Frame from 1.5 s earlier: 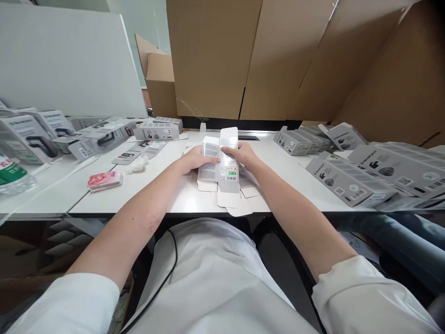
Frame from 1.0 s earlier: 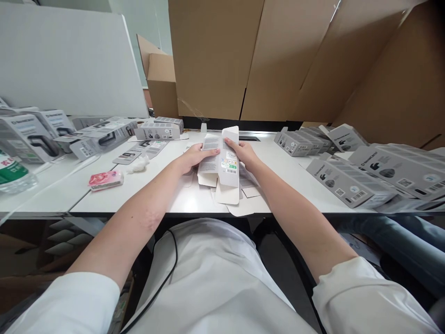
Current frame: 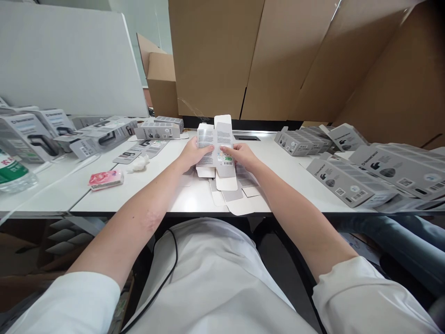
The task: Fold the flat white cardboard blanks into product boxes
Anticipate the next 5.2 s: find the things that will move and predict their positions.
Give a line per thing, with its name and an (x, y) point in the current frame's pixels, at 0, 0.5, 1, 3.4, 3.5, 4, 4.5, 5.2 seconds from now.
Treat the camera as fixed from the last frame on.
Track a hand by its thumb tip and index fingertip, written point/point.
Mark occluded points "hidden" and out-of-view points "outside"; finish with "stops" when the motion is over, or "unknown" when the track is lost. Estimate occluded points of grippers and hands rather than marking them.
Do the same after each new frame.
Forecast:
white printed cardboard product box: (216, 150) (216, 150) (215, 153) (209, 141) (208, 141) (194, 130) (198, 131) (207, 129)
right hand: (217, 148)/(224, 155) (218, 148)/(225, 157) (217, 149)/(224, 158) (216, 139)/(214, 145) (217, 139)/(214, 144) (211, 155)/(213, 154) (212, 147)/(217, 158) (214, 147)/(219, 158)

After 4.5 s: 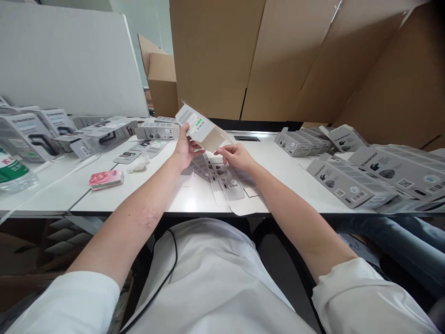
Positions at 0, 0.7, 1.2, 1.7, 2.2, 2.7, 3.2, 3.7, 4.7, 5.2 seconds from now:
white printed cardboard product box: (198, 131) (207, 130) (207, 130) (207, 130) (208, 130) stops
left hand: (189, 118)/(202, 131) (205, 124)/(213, 136) stops
right hand: (212, 147)/(217, 158) (214, 148)/(219, 159) (214, 147)/(219, 159) (215, 147)/(222, 160) (215, 143)/(219, 159) (215, 144)/(219, 155) (223, 134)/(223, 152) (222, 135)/(223, 154) (215, 141)/(221, 156) (212, 148)/(220, 156)

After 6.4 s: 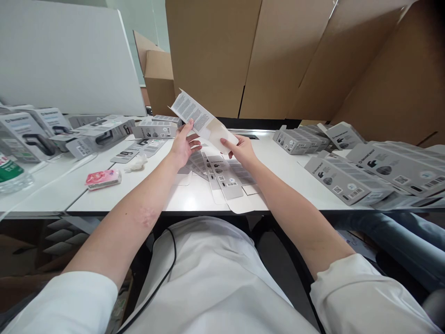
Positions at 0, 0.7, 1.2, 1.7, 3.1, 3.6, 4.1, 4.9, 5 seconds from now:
white printed cardboard product box: (195, 116) (193, 112) (192, 117) (202, 121) stops
left hand: (193, 114)/(194, 124) (195, 116)/(197, 124) (186, 111)/(196, 124) (197, 120)/(204, 131) (205, 129)/(209, 135) (198, 125)/(206, 134) (196, 125)/(205, 132) (200, 126)/(204, 133) (200, 126)/(203, 133)
right hand: (217, 138)/(221, 143) (218, 133)/(223, 147) (215, 141)/(215, 150) (210, 149)/(219, 157) (210, 148)/(218, 159) (210, 142)/(216, 156) (212, 136)/(216, 154) (215, 133)/(221, 154) (215, 132)/(221, 154)

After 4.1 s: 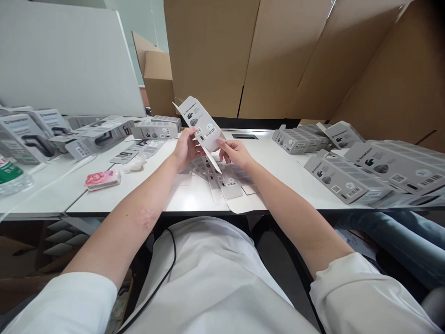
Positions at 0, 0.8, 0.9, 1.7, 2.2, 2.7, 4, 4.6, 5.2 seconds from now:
white printed cardboard product box: (200, 125) (203, 125) (203, 124) (193, 120) (192, 116) (182, 113) (192, 113) (184, 115) (179, 114)
left hand: (195, 125)/(204, 132) (199, 127)/(203, 133) (199, 126)/(202, 133) (185, 117)/(195, 122) (198, 124)/(199, 128) (191, 122)/(195, 125) (202, 129)/(201, 135) (192, 121)/(196, 129) (187, 117)/(195, 124)
right hand: (211, 137)/(215, 154) (214, 133)/(221, 154) (214, 132)/(220, 154) (206, 151)/(219, 154) (212, 142)/(224, 148) (212, 144)/(221, 152) (226, 149)/(226, 154) (220, 143)/(223, 152) (211, 139)/(218, 152)

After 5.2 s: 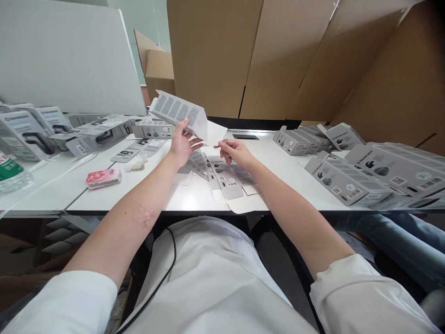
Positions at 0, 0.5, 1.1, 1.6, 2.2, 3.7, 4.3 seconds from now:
white printed cardboard product box: (181, 113) (185, 112) (190, 112) (185, 115) (190, 113) stops
left hand: (188, 117)/(196, 124) (194, 120)/(203, 127) (199, 122)/(207, 130) (190, 117)/(200, 128) (198, 121)/(206, 131) (199, 121)/(204, 129) (201, 123)/(204, 130)
right hand: (213, 139)/(219, 151) (210, 144)/(215, 154) (210, 145)/(219, 156) (216, 131)/(217, 148) (217, 131)/(224, 150) (216, 134)/(225, 152) (216, 136)/(227, 153)

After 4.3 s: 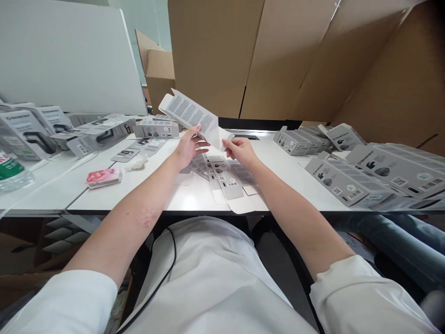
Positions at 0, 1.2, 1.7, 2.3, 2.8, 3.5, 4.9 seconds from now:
white printed cardboard product box: (192, 114) (193, 119) (197, 121) (193, 119) (193, 119) (199, 123) (200, 124)
left hand: (202, 123)/(205, 130) (201, 123)/(201, 130) (210, 130)/(206, 138) (206, 124)/(204, 135) (207, 124)/(204, 134) (214, 135)/(211, 139) (217, 135)/(212, 140)
right hand: (217, 136)/(228, 153) (215, 146)/(226, 125) (215, 147)/(227, 125) (216, 147)/(228, 122) (214, 147)/(227, 112) (214, 147)/(223, 122) (210, 148)/(221, 120)

